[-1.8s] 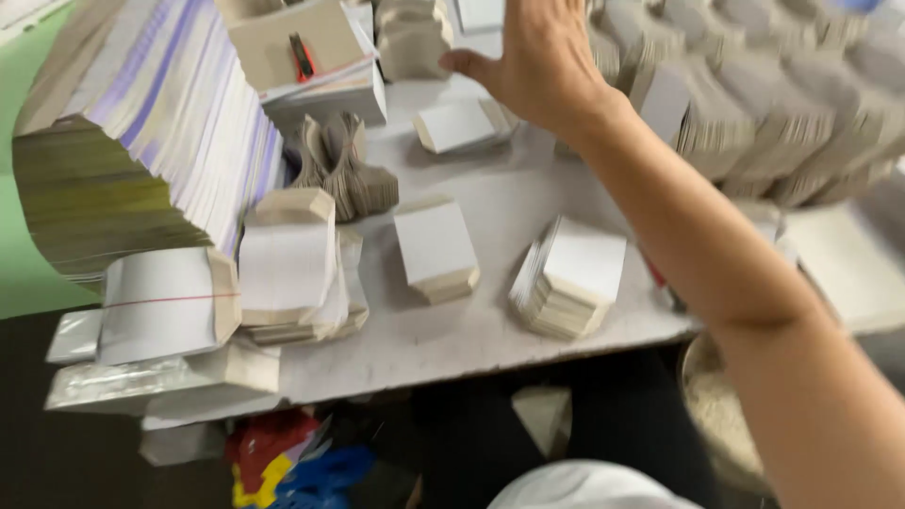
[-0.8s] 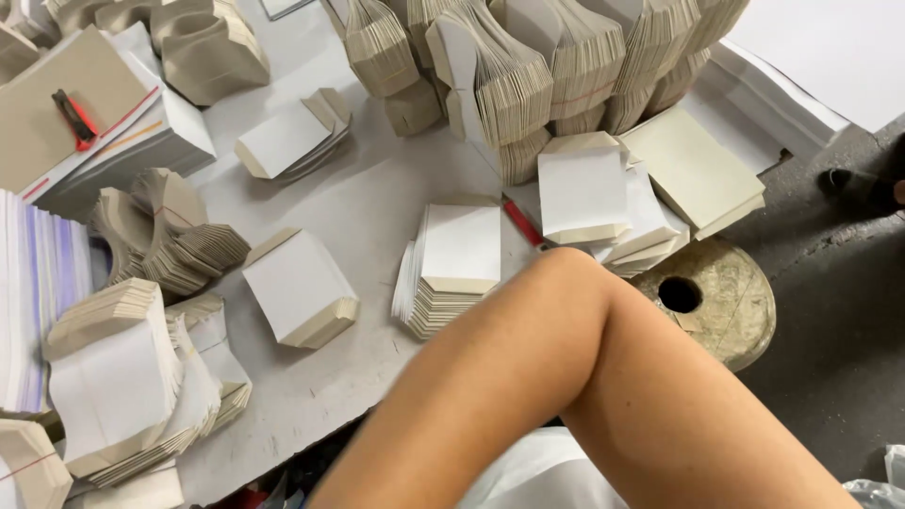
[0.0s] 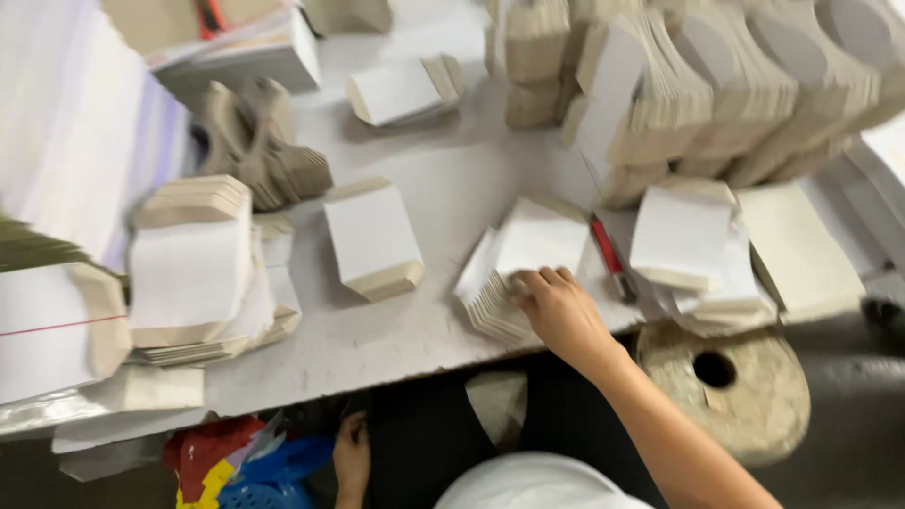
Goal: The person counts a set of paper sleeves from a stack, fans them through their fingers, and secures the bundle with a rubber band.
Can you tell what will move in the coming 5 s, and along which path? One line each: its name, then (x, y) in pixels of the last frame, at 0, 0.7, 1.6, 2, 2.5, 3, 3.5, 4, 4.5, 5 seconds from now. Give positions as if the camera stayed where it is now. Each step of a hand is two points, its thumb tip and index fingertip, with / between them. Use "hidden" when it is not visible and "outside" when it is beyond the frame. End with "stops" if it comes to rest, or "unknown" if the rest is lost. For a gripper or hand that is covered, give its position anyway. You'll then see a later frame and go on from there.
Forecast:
bundle of white paper sleeves with beige flaps: (539, 245) (457, 303) (407, 363) (424, 364) (441, 374) (424, 377) (442, 366) (486, 388) (481, 388) (473, 398)
left hand: (365, 425)/(364, 413) (409, 308)/(475, 275) (382, 353)/(417, 301) (382, 353)/(438, 309) (421, 376)/(460, 311) (396, 367)/(444, 318) (418, 352)/(461, 318) (473, 400)/(509, 346) (440, 374)/(501, 356) (441, 379)/(498, 352)
right hand: (516, 301)/(517, 278) (460, 402)/(481, 380) (469, 380)/(469, 356) (507, 307)/(518, 278) (457, 398)/(473, 357) (518, 303)/(519, 272) (479, 362)/(493, 352) (491, 309)/(500, 276) (491, 317)/(475, 300) (491, 333)/(474, 297)

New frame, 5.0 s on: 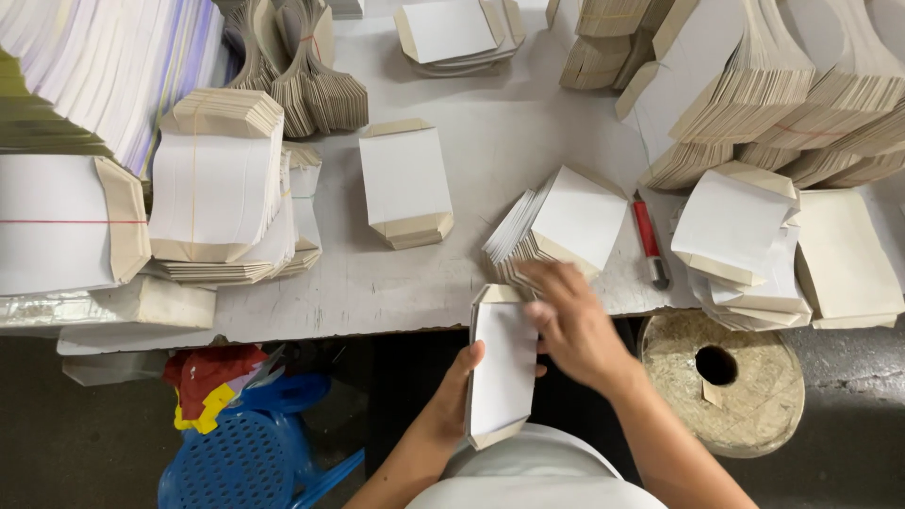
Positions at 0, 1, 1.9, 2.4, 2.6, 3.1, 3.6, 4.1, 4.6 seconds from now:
bundle of white paper sleeves with beige flaps: (502, 366) (508, 386) (460, 348) (464, 321) (509, 370) (456, 334) (504, 358) (466, 351) (442, 318)
left hand: (475, 342)/(527, 325) (484, 369)/(527, 335) (422, 337)/(481, 283) (437, 319)/(490, 274) (495, 374)/(527, 311) (438, 335)/(475, 281) (473, 362)/(521, 313) (452, 358)/(490, 293) (418, 334)/(474, 278)
right hand: (530, 304)/(518, 264) (511, 319)/(533, 273) (542, 272)/(557, 248) (482, 402)/(502, 381) (522, 306)/(535, 272) (539, 272)/(560, 260) (512, 295)/(530, 253) (552, 274)/(569, 259) (464, 404)/(480, 383)

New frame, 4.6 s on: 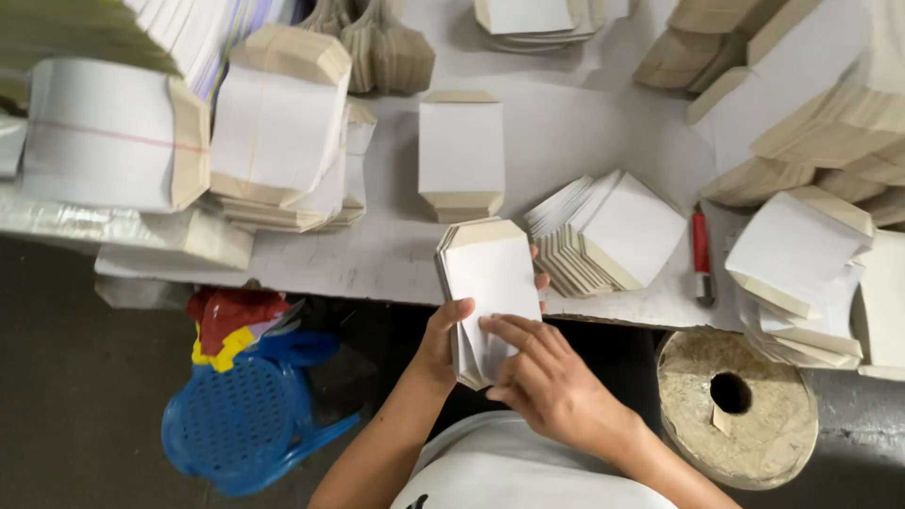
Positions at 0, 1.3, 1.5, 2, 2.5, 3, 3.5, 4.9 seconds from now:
bundle of white paper sleeves with beige flaps: (491, 297) (508, 327) (510, 309) (542, 386) (522, 369) (539, 407) (524, 395) (486, 339)
left hand: (468, 309)/(526, 263) (486, 298)/(534, 279) (475, 288)/(530, 278) (539, 389)/(582, 348) (503, 364)/(555, 325) (523, 392)/(568, 356) (508, 390)/(565, 354) (466, 340)/(507, 287)
right hand: (498, 386)/(521, 368) (560, 326)/(582, 316) (509, 388)/(531, 380) (574, 318)/(611, 266) (598, 280)/(614, 273) (544, 358)/(570, 310) (589, 280)/(607, 266) (582, 288)/(600, 270)

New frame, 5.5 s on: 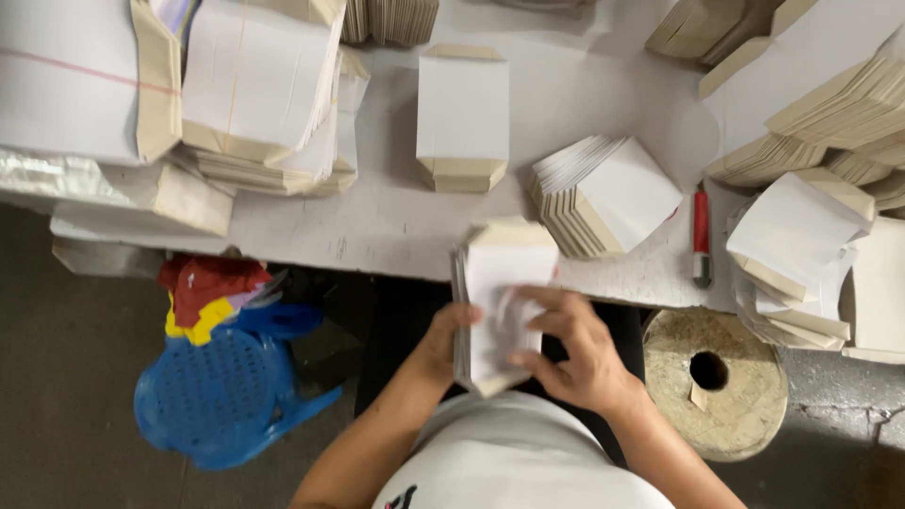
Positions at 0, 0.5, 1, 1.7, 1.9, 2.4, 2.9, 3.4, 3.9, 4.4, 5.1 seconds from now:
bundle of white paper sleeves with beige flaps: (505, 304) (526, 349) (504, 328) (497, 322) (495, 322) (482, 310) (548, 357) (509, 334) (489, 300) (493, 300) (522, 340)
left hand: (481, 329)/(542, 289) (518, 362)/(555, 307) (496, 337)/(524, 274) (490, 337)/(513, 269) (486, 335)/(512, 270) (469, 314)/(501, 258) (528, 365)/(572, 327) (501, 343)/(541, 286) (465, 301)/(512, 265) (486, 307)/(515, 247) (515, 360)/(558, 296)
right hand: (510, 366)/(536, 335) (527, 339)/(558, 289) (586, 257)/(604, 229) (597, 240)/(610, 219) (590, 241)/(604, 223) (555, 307)/(585, 301) (555, 304)/(586, 252) (595, 239)/(615, 216) (524, 353)/(547, 346) (503, 397)/(521, 363) (595, 244)/(610, 217)

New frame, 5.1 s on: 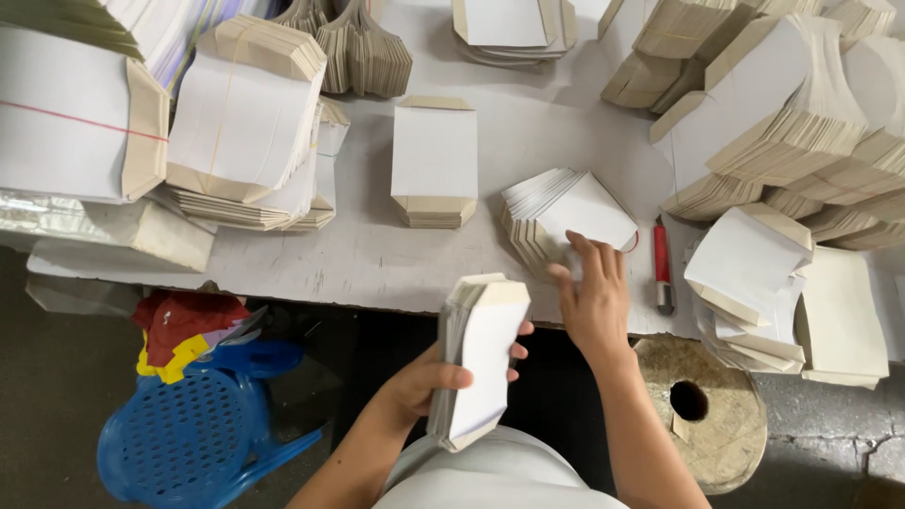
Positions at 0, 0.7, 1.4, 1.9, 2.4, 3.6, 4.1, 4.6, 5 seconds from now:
bundle of white paper sleeves with beige flaps: (479, 361) (456, 309) (453, 324) (444, 318) (466, 312) (447, 304) (465, 268) (474, 280) (485, 277)
left hand: (471, 379)/(517, 317) (427, 317)/(487, 283) (418, 326)/(494, 276) (414, 319)/(473, 264) (437, 314)/(492, 281) (445, 297)/(450, 260) (430, 298)/(387, 228) (446, 300)/(434, 280) (471, 310)/(470, 267)
right hand: (553, 267)/(567, 241) (473, 397)/(497, 379) (546, 260)/(562, 234) (550, 282)/(567, 265) (462, 401)/(486, 391) (470, 336)/(485, 290) (483, 297)/(529, 235) (507, 284)/(524, 262) (511, 272)/(533, 253)

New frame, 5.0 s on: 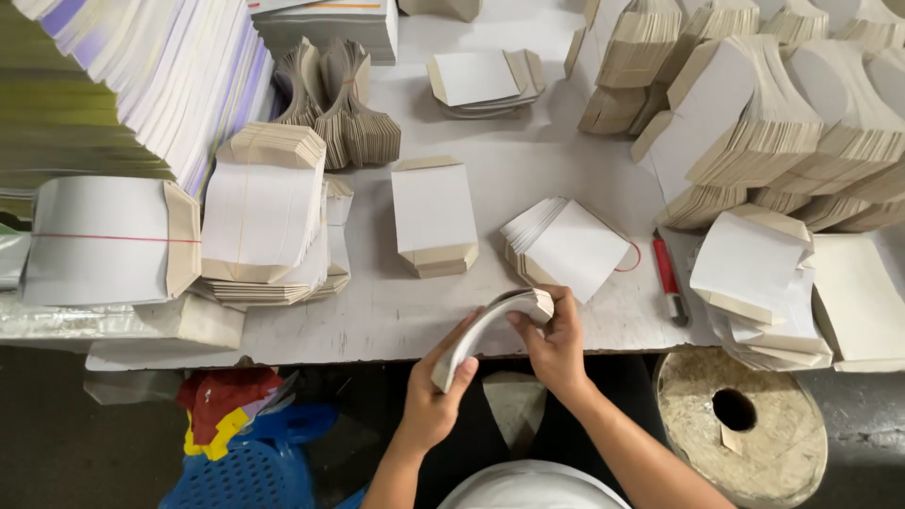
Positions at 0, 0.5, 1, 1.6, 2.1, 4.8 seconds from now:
bundle of white paper sleeves with beige flaps: (488, 324) (482, 283) (433, 215) (427, 197) stops
left hand: (477, 359)/(472, 317) (459, 361)/(450, 305) (415, 291)/(391, 255) (435, 291)/(394, 249) (436, 292)/(413, 264) unknown
right hand: (513, 315)/(530, 295) (500, 257)/(523, 217) (442, 201)/(438, 157) (443, 191)/(454, 138) (530, 289)/(537, 255) (548, 269)/(555, 253)

